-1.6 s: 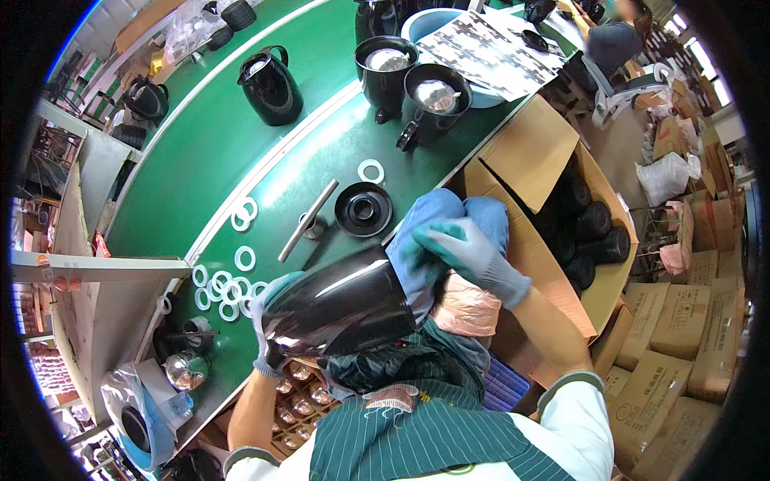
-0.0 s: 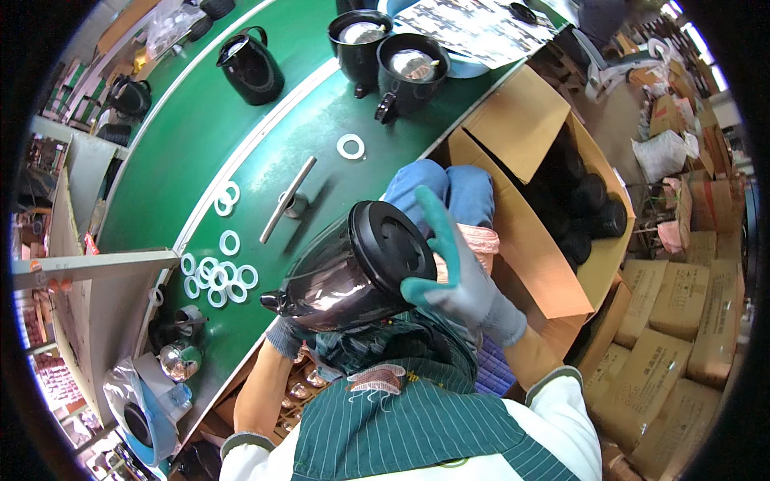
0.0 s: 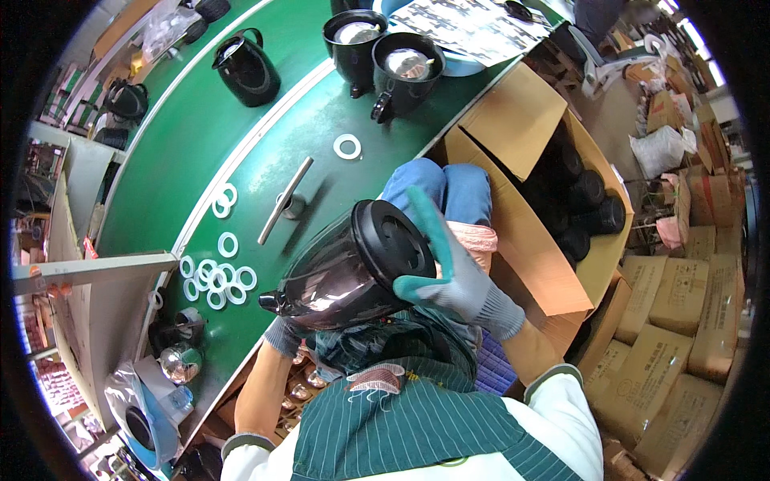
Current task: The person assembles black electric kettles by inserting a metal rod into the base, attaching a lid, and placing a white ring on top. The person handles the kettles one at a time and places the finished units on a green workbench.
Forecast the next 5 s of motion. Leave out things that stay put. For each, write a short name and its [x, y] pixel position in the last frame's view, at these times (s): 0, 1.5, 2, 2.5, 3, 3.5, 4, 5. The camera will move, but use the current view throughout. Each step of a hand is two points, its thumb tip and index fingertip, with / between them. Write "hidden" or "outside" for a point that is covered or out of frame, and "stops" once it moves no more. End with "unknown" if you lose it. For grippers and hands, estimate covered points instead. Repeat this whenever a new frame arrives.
black kettle body: [339, 274] [338, 253] [349, 263] [350, 248] [353, 247] [357, 244] [450, 251] [480, 294]
round black base cap: [395, 249] [416, 235] [426, 248] [431, 228] [431, 225] [432, 206] hidden hidden
left hand: [346, 295]/[353, 266] [288, 250]/[291, 226] [308, 260]/[299, 229] [305, 250]/[297, 222] [303, 251]/[292, 222] [303, 246]/[285, 212] [396, 277]/[417, 198] [466, 356]/[482, 329]
right hand: [388, 299]/[411, 199] [441, 274]/[430, 215] [452, 207]/[492, 216] [436, 260]/[435, 195] [430, 279]/[429, 199] [440, 236]/[425, 189] [477, 240]/[479, 201] [490, 273]/[475, 239]

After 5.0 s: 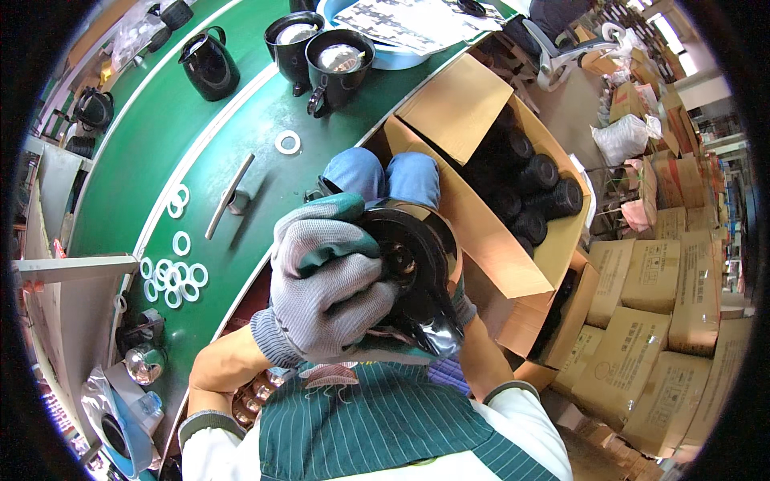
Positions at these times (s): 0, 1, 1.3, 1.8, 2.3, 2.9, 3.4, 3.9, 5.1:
black kettle body: [407, 267] [419, 222] [371, 258] [362, 264] hidden hidden [355, 271] [362, 242] [182, 128]
round black base cap: hidden [497, 204] [380, 226] [370, 221] [382, 230] [382, 230] [382, 230] [366, 226] hidden
metal T-handle wrench: [232, 197] [232, 197] [232, 197] [348, 171] [374, 202] [366, 197] [365, 219] [213, 211] [215, 197]
left hand: [378, 322]/[386, 289] [374, 304]/[358, 258] [296, 253]/[289, 233] [328, 219]/[326, 168] [379, 253]/[344, 190] [389, 253]/[356, 188] [334, 179]/[359, 145] [223, 221]/[202, 207] [175, 163]/[157, 132]
right hand: [426, 251]/[410, 219] [490, 212]/[480, 171] [368, 258]/[394, 198] [444, 210]/[414, 174] [372, 176]/[356, 157] [362, 176]/[345, 166] [411, 249]/[402, 219] [371, 290]/[386, 210] [362, 144]/[341, 144]

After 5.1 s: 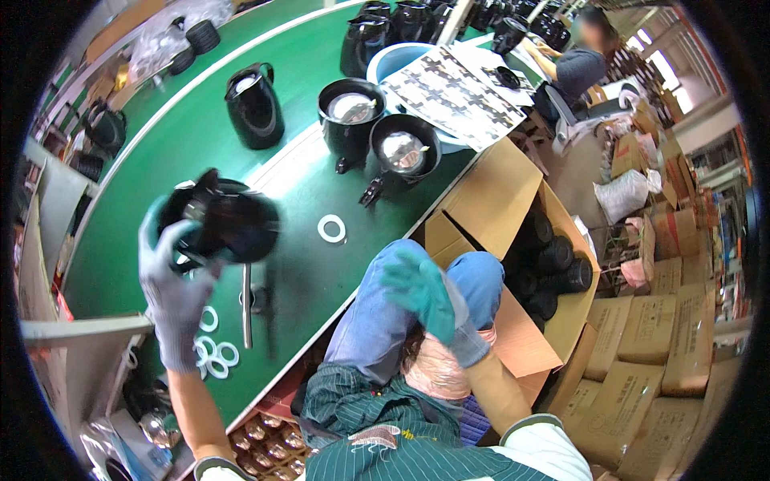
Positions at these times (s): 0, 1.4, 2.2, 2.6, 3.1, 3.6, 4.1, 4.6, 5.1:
black kettle body: [225, 222] [202, 156] stops
black kettle body: [402, 156] [354, 327] [386, 305] [365, 316] [370, 362] [381, 369] [391, 365] [388, 368] [403, 352]
round black base cap: hidden hidden hidden [449, 310] [445, 364] [466, 374] [481, 373] [480, 386] [500, 355]
left hand: [214, 260]/[191, 223] [327, 317]/[339, 306] [336, 315]/[364, 303] [372, 338]/[375, 305] [375, 380]/[384, 334] [370, 362]/[392, 342] [393, 381]/[413, 347] [324, 325]/[391, 331] [355, 343]/[351, 316]
right hand: [427, 263]/[397, 251] [493, 311]/[504, 280] [530, 237]/[545, 239] [460, 367]/[469, 305] [463, 404]/[460, 359] [489, 421]/[480, 366] [504, 425]/[498, 359] [500, 432]/[498, 369] [504, 384]/[502, 306]

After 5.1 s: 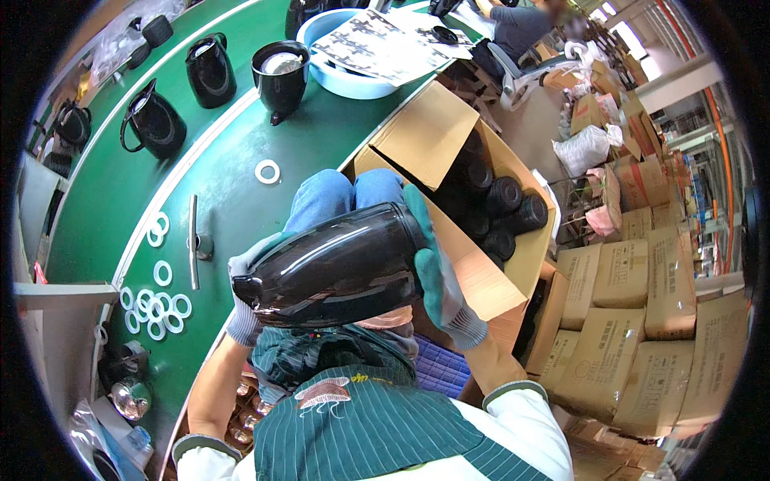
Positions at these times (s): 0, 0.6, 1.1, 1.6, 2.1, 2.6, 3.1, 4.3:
metal T-handle wrench: [196, 243] [196, 243] [196, 243] [196, 243] [196, 243] [196, 243] [196, 243] [331, 237]
black kettle body: [331, 268] [331, 267] [317, 255] [312, 257] [313, 258] [322, 247] [395, 256] [343, 286]
round black base cap: [413, 240] [399, 226] [398, 214] [381, 215] [385, 219] [395, 217] hidden [347, 262]
left hand: [285, 263]/[282, 238] [278, 266]/[279, 242] [277, 274]/[258, 234] [273, 269]/[254, 227] [269, 263]/[250, 224] [264, 240]/[260, 211] [371, 281]/[370, 192] [334, 267]/[315, 217]
right hand: [414, 263]/[413, 197] [401, 237]/[383, 193] [392, 244]/[380, 186] [386, 239]/[375, 186] [392, 221]/[371, 177] [385, 270]/[396, 222] [394, 259]/[410, 221] [370, 196]/[339, 193]

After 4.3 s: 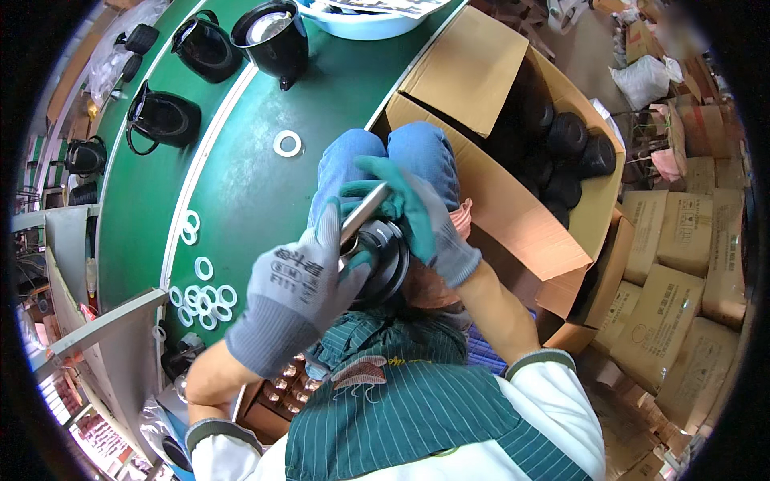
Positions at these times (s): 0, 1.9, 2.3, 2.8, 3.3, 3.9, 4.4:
metal T-handle wrench: [357, 225] hidden [242, 209] stops
black kettle body: [373, 289] [251, 210] [130, 192] [137, 171] stops
black kettle body: [273, 42] [273, 42] [265, 39] [268, 91] [331, 221] [330, 215] [342, 208]
left hand: [360, 267]/[331, 209] [246, 278]/[209, 261] [130, 202]/[115, 203] [212, 181]/[175, 144] [276, 204]/[266, 178] [338, 228]/[330, 200] [344, 226]/[339, 198]
right hand: [399, 170]/[364, 164] [333, 164]/[311, 162] [279, 70]/[270, 32] [336, 84]/[338, 69] [429, 266]/[416, 239] [518, 115]/[547, 118] [505, 151]/[514, 119]

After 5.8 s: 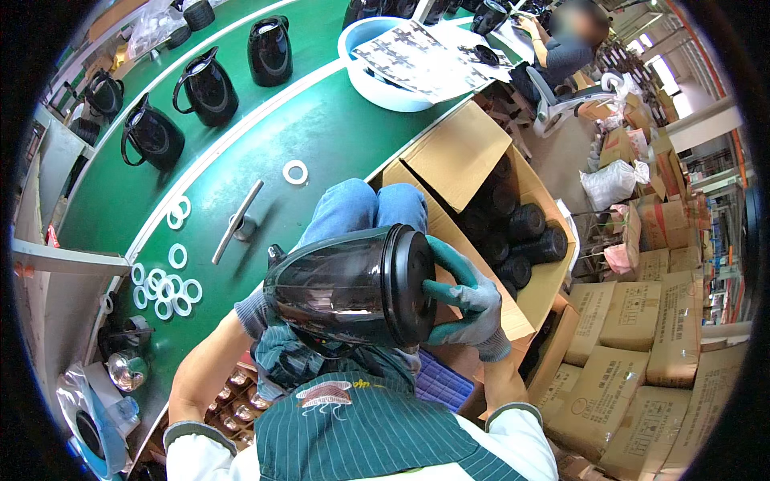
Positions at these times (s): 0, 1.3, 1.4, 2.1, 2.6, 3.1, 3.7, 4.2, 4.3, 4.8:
black kettle body: [333, 290] [355, 264] [351, 263] [366, 270] [369, 268] [365, 282] [428, 277] [427, 269] [422, 267] [403, 257]
round black base cap: [409, 285] [442, 257] [439, 259] [451, 267] [442, 247] [441, 287] hidden hidden hidden hidden
left hand: [313, 274]/[335, 266] [286, 245]/[285, 211] [279, 248]/[279, 215] [316, 230]/[315, 203] [291, 247]/[291, 223] [297, 251]/[303, 236] [388, 305]/[405, 227] [375, 301]/[389, 226] [366, 298]/[377, 227] [402, 320]/[387, 286]
right hand: [422, 339]/[423, 284] [424, 320]/[441, 230] [424, 309]/[436, 218] [420, 323]/[450, 241] [447, 267]/[441, 217] [429, 351]/[451, 244] [435, 268]/[433, 239] [430, 262]/[439, 231] [437, 257]/[442, 227] [437, 263]/[444, 233]

